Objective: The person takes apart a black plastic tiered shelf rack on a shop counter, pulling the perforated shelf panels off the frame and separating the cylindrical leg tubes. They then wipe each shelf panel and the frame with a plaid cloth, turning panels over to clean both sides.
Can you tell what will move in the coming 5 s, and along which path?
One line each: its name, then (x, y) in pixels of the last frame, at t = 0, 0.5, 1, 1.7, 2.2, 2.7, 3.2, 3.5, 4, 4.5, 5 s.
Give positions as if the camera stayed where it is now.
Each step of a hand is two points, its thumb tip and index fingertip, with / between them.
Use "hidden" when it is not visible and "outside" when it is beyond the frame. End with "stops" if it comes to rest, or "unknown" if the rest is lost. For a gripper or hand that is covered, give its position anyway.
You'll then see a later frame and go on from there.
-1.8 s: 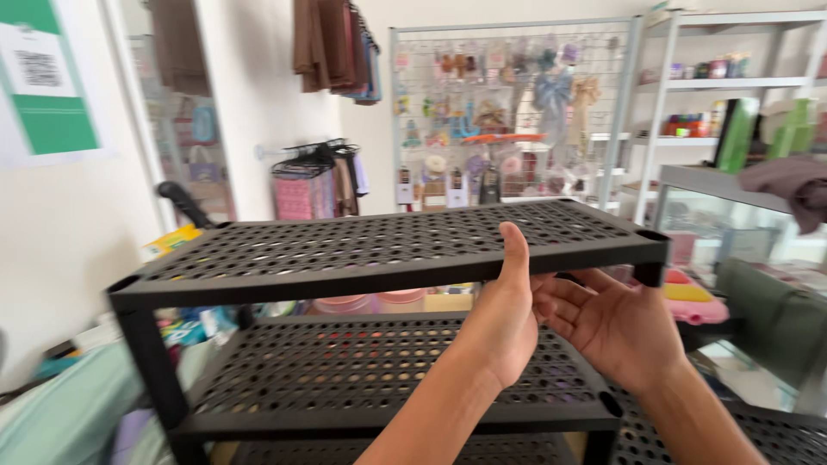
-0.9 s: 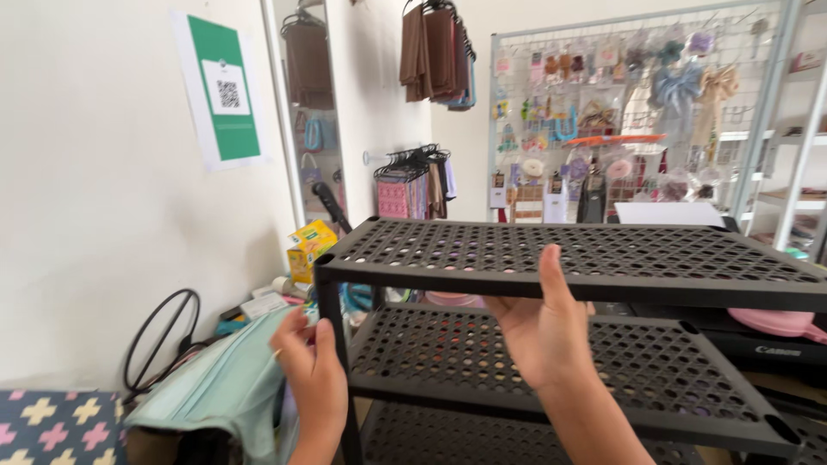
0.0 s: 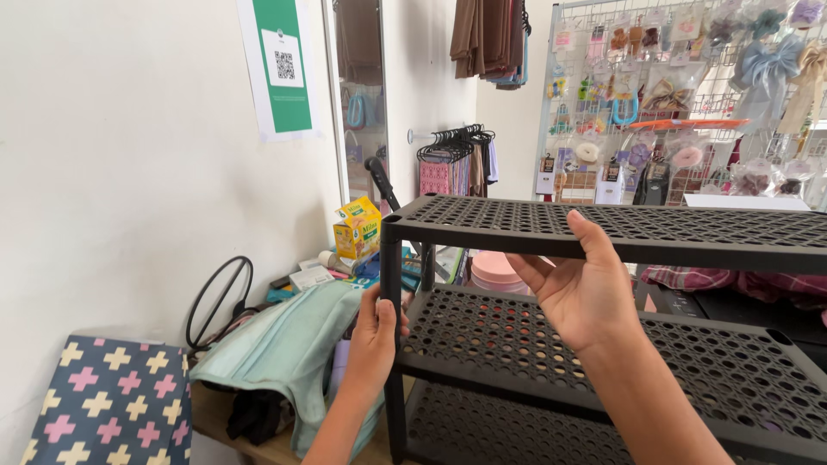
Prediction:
black perforated shelf panel: (633, 232) (627, 226) (615, 228) (661, 192) (678, 193) (710, 201) (822, 184) outside outside outside outside
black plastic leg tube: (390, 294) (390, 300) (392, 292) (421, 345) hidden hidden hidden hidden hidden hidden hidden
black plastic leg tube: (428, 262) (427, 257) (431, 252) (421, 250) (440, 262) (451, 276) (479, 276) (557, 293) (732, 329) outside outside
left hand: (387, 300)/(398, 291) (425, 271)/(428, 265) (432, 270)/(428, 260) (430, 197)/(435, 183) (448, 189)/(451, 174) (459, 210)/(452, 211) (474, 210)/(478, 224) (568, 214)/(567, 238) (761, 280)/(704, 241) outside outside
right hand: (573, 215)/(552, 220) (574, 214)/(548, 219) (581, 214)/(556, 217) (643, 192)/(621, 199) (670, 193)/(647, 198) (732, 208)/(698, 205) (770, 240)/(731, 249) outside outside outside outside

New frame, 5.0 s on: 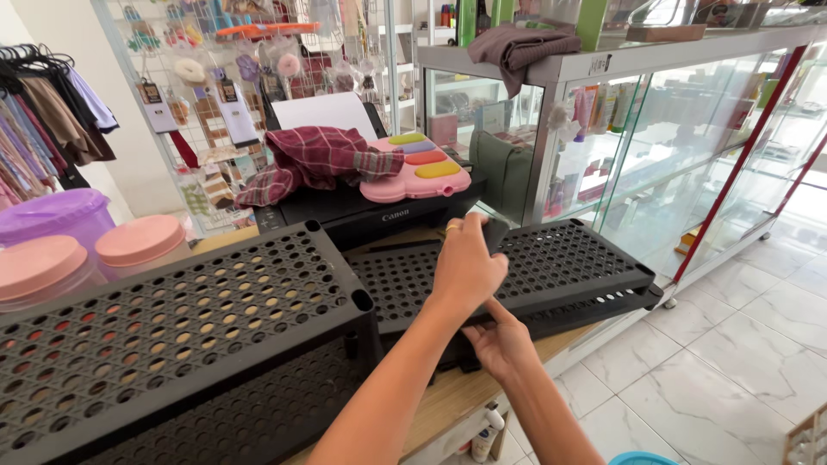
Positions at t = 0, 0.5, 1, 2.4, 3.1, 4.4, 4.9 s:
black plastic leg tube: (488, 239) (439, 285) (432, 291) hidden hidden (437, 291) (437, 291)
left hand: (495, 259)/(482, 223) (464, 286)/(462, 262) (478, 281)/(463, 261) (476, 308)/(466, 281) (458, 315)/(458, 275) outside outside
right hand: (489, 298)/(475, 301) (485, 307)/(481, 315) (492, 305)/(495, 309) (498, 303)/(485, 304) (498, 304)/(495, 312) outside/(48, 385) outside

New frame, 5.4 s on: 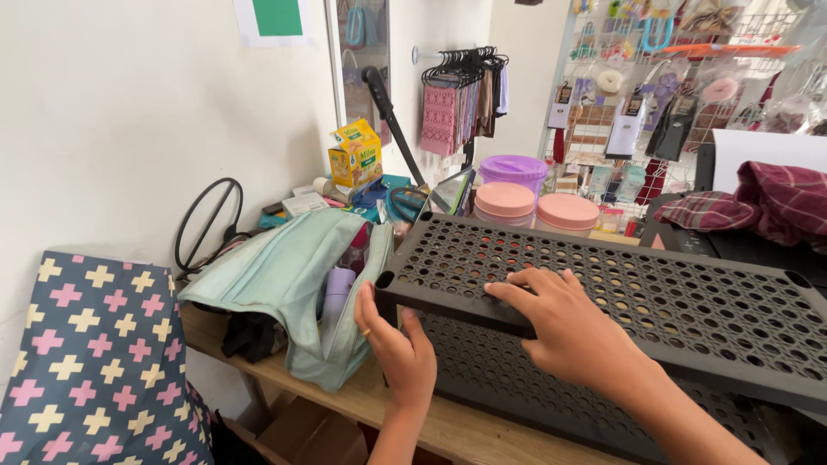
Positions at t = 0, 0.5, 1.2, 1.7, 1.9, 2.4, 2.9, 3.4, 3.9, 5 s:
maroon plaid cloth: (762, 204) (762, 204) (762, 204) (762, 204) (762, 204) (762, 204) (762, 204) (770, 182) (826, 51) (567, 314)
left hand: (403, 310)/(363, 284) (386, 301)/(381, 277) (382, 294)/(395, 278) (381, 290)/(393, 279) (382, 291)/(380, 275) (660, 412)/(624, 370) outside/(825, 294) (687, 194)/(671, 181) (821, 77)/(706, 32) (489, 324)/(446, 267)
right hand: (529, 342)/(487, 284) (527, 339)/(486, 282) (528, 339)/(486, 278) (515, 337)/(486, 275) (537, 357)/(520, 273) (790, 367)/(801, 290) outside outside outside (535, 279)/(532, 248)

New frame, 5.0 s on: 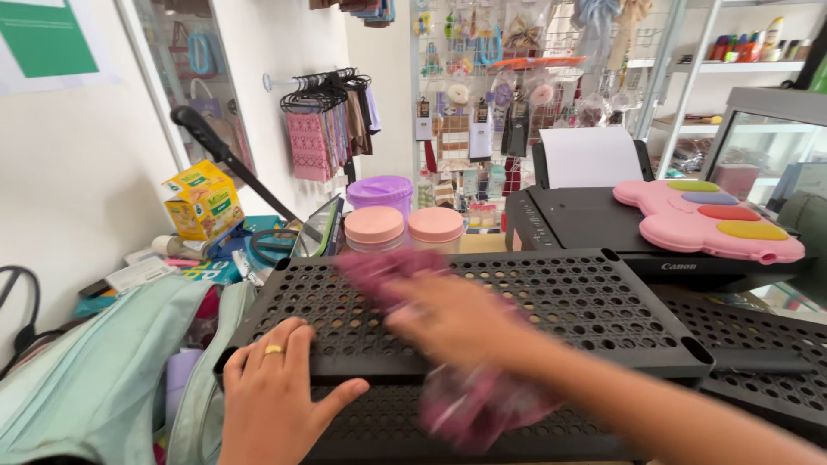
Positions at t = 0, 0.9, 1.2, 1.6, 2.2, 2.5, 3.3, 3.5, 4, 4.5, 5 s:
maroon plaid cloth: (446, 342) (608, 314) (412, 340) (551, 346) (332, 308) (322, 301) (406, 318) (310, 293) (382, 292) (314, 353) (367, 313)
left hand: (360, 385)/(302, 330) (293, 371)/(229, 327) (294, 366)/(223, 331) (279, 358)/(224, 336) (222, 348)/(231, 337) (220, 348)/(231, 336) (229, 349)/(237, 331) (228, 357)/(235, 333) (242, 359)/(233, 346) (209, 359)/(218, 344) (226, 357)/(230, 341)
right hand: (398, 322)/(395, 285) (562, 322)/(540, 277) (352, 322)/(345, 289) (502, 328)/(480, 285) (282, 310)/(277, 281) (286, 306)/(273, 274) (352, 306)/(346, 274) (257, 291)/(259, 262) (353, 303)/(346, 293) (287, 404)/(261, 348) (333, 354)/(302, 290)

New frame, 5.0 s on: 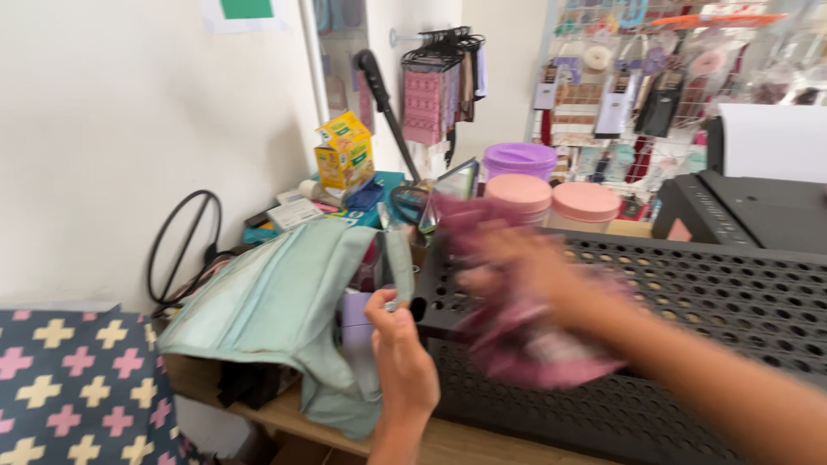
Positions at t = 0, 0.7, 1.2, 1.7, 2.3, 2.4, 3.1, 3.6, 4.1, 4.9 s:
maroon plaid cloth: (523, 294) outside (450, 326) outside outside outside (679, 348) outside outside (756, 374)
left hand: (401, 312)/(397, 297) (398, 306)/(386, 298) (396, 311)/(384, 302) (400, 309)/(372, 292) (817, 396)/(741, 311) (822, 429)/(766, 341) (522, 305)/(493, 257) (524, 314)/(488, 262) (522, 313)/(488, 263) (537, 305)/(500, 262)
right hand: (489, 330)/(464, 259) outside/(817, 315) (411, 305)/(413, 259) outside outside outside (634, 335)/(608, 279) (803, 320)/(770, 272) outside (723, 365)/(684, 311)

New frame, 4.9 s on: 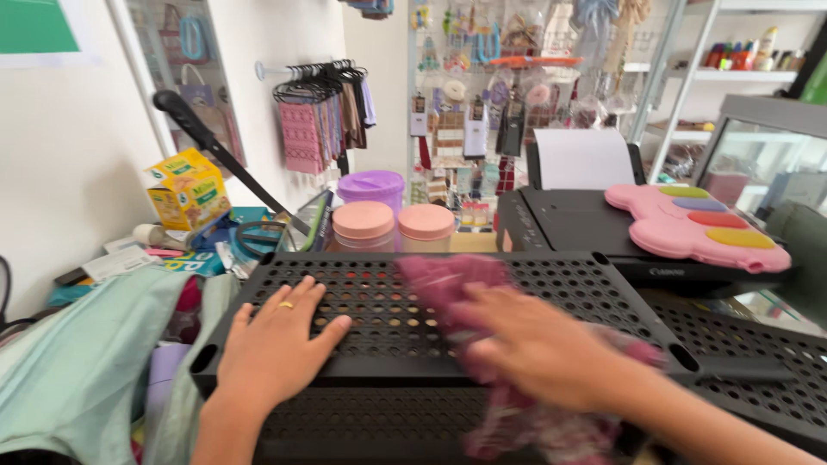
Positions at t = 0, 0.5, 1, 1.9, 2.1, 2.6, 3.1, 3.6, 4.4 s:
maroon plaid cloth: (510, 351) (554, 312) (270, 315) (242, 383) (290, 378) (599, 330) (251, 351) (650, 323) (494, 364)
left hand: (341, 320)/(315, 282) (180, 333)/(201, 325) (203, 342)/(208, 328) (212, 343)/(216, 333) (201, 345)/(210, 330) (188, 350)/(214, 323) (201, 347)/(227, 323) (188, 350)/(218, 325) (175, 356)/(199, 329)
right hand: (482, 349)/(465, 305) (515, 295)/(512, 251) (228, 310)/(215, 293) (204, 338)/(212, 298) (251, 360)/(254, 309) (596, 316)/(585, 295) (208, 316)/(222, 277) (620, 279)/(626, 265) (463, 354)/(452, 330)

